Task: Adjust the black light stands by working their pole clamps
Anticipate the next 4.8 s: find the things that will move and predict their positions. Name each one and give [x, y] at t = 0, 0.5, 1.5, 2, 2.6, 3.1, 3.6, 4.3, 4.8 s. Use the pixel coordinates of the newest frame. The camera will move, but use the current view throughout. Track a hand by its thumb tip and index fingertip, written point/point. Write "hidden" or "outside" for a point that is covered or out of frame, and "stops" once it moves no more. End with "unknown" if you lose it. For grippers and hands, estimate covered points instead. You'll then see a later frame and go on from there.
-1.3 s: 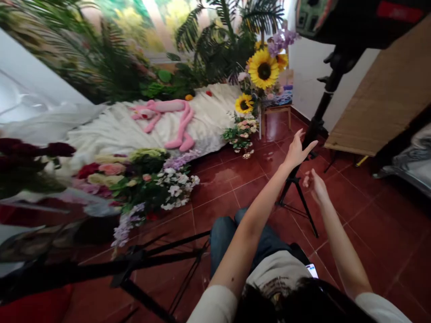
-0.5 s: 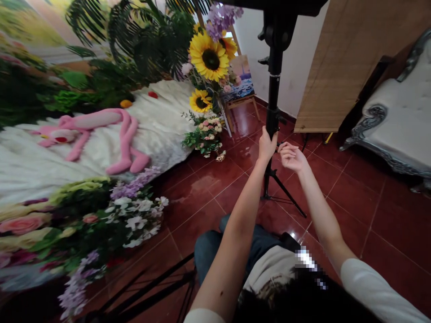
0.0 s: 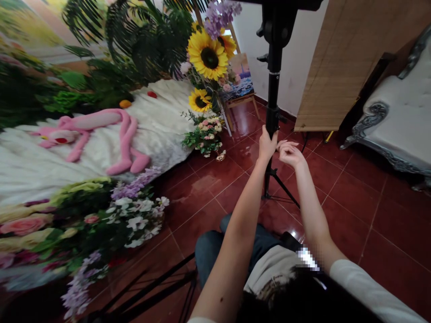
black light stand with LED panel: [272, 118] [272, 118] [272, 120] [273, 115] [273, 107] stops
right hand: [281, 144]/[288, 141] [275, 145]/[278, 148] [275, 145]/[279, 133] [256, 125]/[262, 126] [255, 97]/[265, 102] [249, 55]/[265, 58] [278, 142]/[283, 137] [276, 150]/[282, 148] [281, 145]/[288, 150]

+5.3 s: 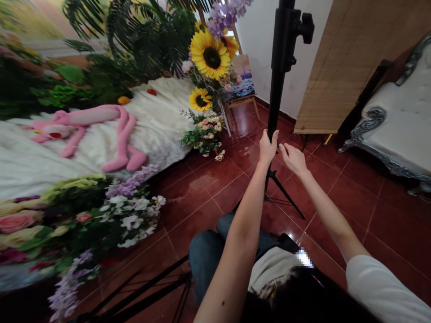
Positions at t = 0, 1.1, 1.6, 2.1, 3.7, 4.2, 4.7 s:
black light stand with LED panel: [274, 109] [276, 110] [262, 158] [237, 217] hidden hidden hidden
left hand: [277, 130]/[275, 133] [236, 189]/[236, 187] unknown
right hand: [279, 145]/[282, 154] [285, 140]/[285, 156] [254, 157]/[251, 169] outside unknown

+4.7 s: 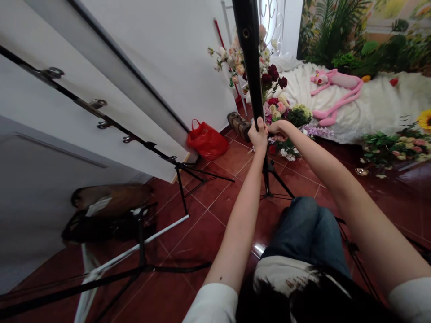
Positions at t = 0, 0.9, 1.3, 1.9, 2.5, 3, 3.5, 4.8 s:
black light stand with round head: [257, 103] [254, 96] [259, 103] [259, 113] [260, 119] stops
left hand: [258, 117]/[266, 125] [258, 117]/[265, 128] [273, 134]/[266, 134] [272, 139]/[265, 135] stops
right hand: [259, 131]/[267, 134] [246, 78]/[255, 25] [243, 57]/[244, 4] [249, 125]/[253, 107] [256, 142]/[259, 120] [269, 131]/[268, 134] [265, 129]/[269, 134] [269, 123]/[265, 132]

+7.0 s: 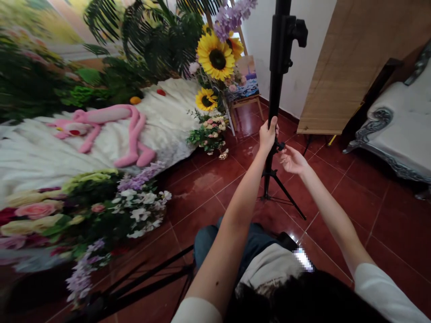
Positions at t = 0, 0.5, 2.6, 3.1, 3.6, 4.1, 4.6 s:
black light stand with LED panel: [274, 106] [272, 106] [273, 103] [273, 109] [272, 118] [271, 123] [272, 123]
left hand: [273, 115]/[277, 128] [274, 114]/[278, 128] [274, 116]/[276, 129] [283, 137]/[272, 133] [280, 137]/[275, 133] [281, 135]/[275, 136] [279, 134]/[275, 136]
right hand: [283, 146]/[283, 152] [281, 143]/[286, 145] [262, 75]/[278, 51] [261, 111]/[267, 102] [265, 134]/[270, 118] [276, 149]/[282, 144] [279, 145]/[282, 147]

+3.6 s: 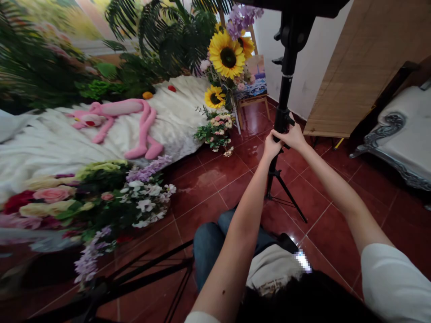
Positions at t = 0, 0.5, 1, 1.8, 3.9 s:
black light stand with LED panel: [281, 117] [280, 122] [281, 122] [280, 123] [248, 199]
left hand: [288, 137]/[282, 133] [288, 135]/[282, 136] [287, 134]/[282, 136] [287, 134]/[283, 135] outside
right hand: [272, 133]/[278, 117] [283, 149]/[289, 144] [286, 145]/[289, 148] [288, 143]/[285, 150] [49, 301]/[71, 299]

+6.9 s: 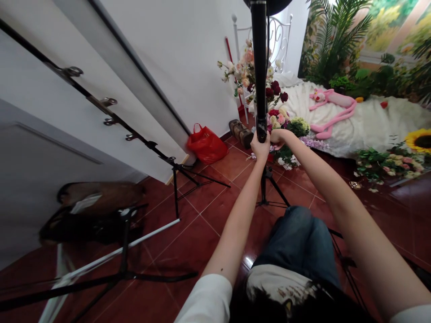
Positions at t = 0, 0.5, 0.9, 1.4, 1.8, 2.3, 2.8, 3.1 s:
black light stand with round head: [261, 121] [261, 121] [261, 119] [262, 111] stops
left hand: [268, 131]/[265, 133] [268, 131]/[265, 131] [259, 136]/[264, 137] [269, 134]/[266, 140] [265, 133]/[267, 141] stops
right hand: [259, 137]/[264, 137] [267, 132]/[266, 130] [252, 139]/[257, 131] [249, 97]/[253, 98] [245, 81]/[253, 81] [278, 148]/[272, 141] [273, 136]/[270, 138] [272, 137]/[275, 140]

